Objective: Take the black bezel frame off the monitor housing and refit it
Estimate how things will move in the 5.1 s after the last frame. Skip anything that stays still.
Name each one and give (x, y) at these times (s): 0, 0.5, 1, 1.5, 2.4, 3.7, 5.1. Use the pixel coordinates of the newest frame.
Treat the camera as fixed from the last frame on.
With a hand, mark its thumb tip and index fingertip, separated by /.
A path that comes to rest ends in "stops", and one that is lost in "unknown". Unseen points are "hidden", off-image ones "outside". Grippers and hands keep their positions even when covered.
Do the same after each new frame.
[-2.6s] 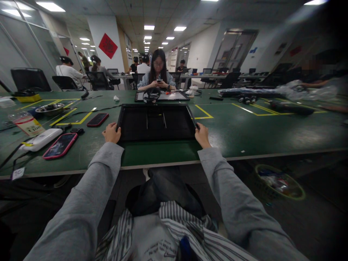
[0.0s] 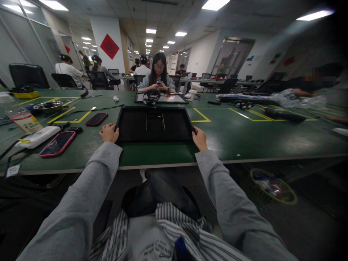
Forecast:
left hand: (118, 128)/(118, 125) (118, 129)/(115, 125) (118, 129)/(116, 128) (118, 127)/(117, 128) (152, 129)/(151, 122) (152, 130)/(150, 127) (152, 130)/(152, 130)
right hand: (193, 132)/(193, 126) (193, 133)/(193, 127) (193, 133)/(194, 126) (191, 130)/(191, 124) (156, 128)/(159, 122) (156, 129)/(156, 128) (157, 128)/(156, 130)

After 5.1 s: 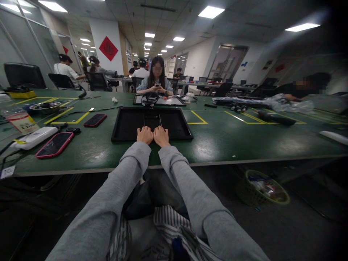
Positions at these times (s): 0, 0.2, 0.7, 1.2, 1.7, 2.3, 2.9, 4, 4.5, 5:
black monitor bezel frame: (152, 124) (152, 124) (152, 125) (152, 125) (152, 124) (152, 125) (152, 124) (153, 125) (151, 119) (153, 104)
left hand: (151, 131)/(151, 131) (151, 131)/(151, 132) (151, 131)/(150, 133) (151, 131)/(150, 132) (151, 132)/(151, 132) (151, 132)/(151, 133) (151, 132)/(151, 132) (118, 129)/(115, 126) (120, 122)/(118, 119) (117, 115)/(113, 109)
right hand: (155, 130)/(155, 131) (155, 130)/(155, 132) (154, 128)/(155, 132) (155, 128)/(155, 132) (155, 129)/(155, 132) (155, 129)/(155, 132) (155, 129)/(155, 132) (188, 133)/(188, 126) unknown

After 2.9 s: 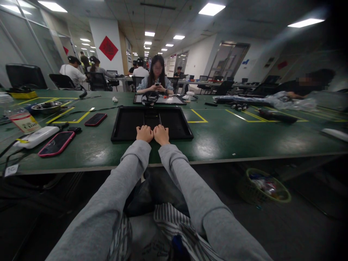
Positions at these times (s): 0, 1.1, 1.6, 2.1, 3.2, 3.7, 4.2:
black monitor bezel frame: (152, 123) (153, 124) (151, 118) (153, 102) (152, 117) (152, 120) (152, 120)
left hand: (151, 130)/(151, 131) (118, 128)/(115, 125) (121, 121)/(118, 118) (117, 114)/(113, 108) (121, 120)/(119, 118) unknown
right hand: (155, 128)/(155, 131) (188, 131)/(188, 125) unknown

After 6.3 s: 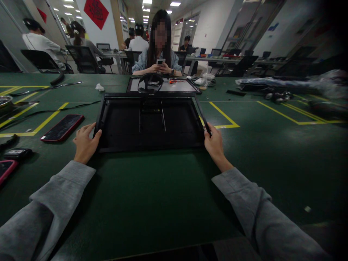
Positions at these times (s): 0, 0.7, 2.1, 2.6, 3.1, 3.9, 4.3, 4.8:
black monitor bezel frame: (152, 122) (152, 122) (153, 123) (152, 123) (153, 123) (153, 123) (152, 123) (154, 99)
left hand: (101, 130)/(96, 123) (101, 130)/(97, 124) (101, 131)/(98, 125) (101, 131)/(97, 125) (101, 131)/(97, 125) (101, 131)/(98, 125) (101, 131)/(98, 125) (88, 126)/(76, 112)
right hand: (205, 129)/(206, 122) (205, 130)/(205, 122) (189, 151)/(189, 163) unknown

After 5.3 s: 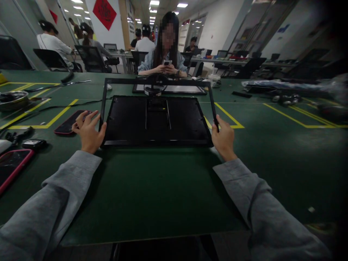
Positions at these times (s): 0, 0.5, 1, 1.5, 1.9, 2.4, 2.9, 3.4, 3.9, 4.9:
black monitor bezel frame: (157, 112) (157, 121) (157, 115) (157, 120) stops
left hand: (106, 123)/(103, 114) (109, 128)/(107, 121) (106, 124)/(105, 117) (108, 126)/(106, 120) (108, 125)/(106, 120) (107, 125)/(107, 120) (108, 126)/(106, 121) (109, 127)/(107, 121) (109, 128)/(106, 121) (145, 152)/(150, 136)
right hand: (214, 125)/(216, 114) (207, 130)/(208, 121) (209, 126)/(212, 116) (207, 127)/(207, 119) (206, 128)/(208, 120) (207, 128)/(208, 119) (207, 129)/(207, 120) (207, 129)/(208, 121) (204, 131)/(208, 123) (166, 151)/(163, 133)

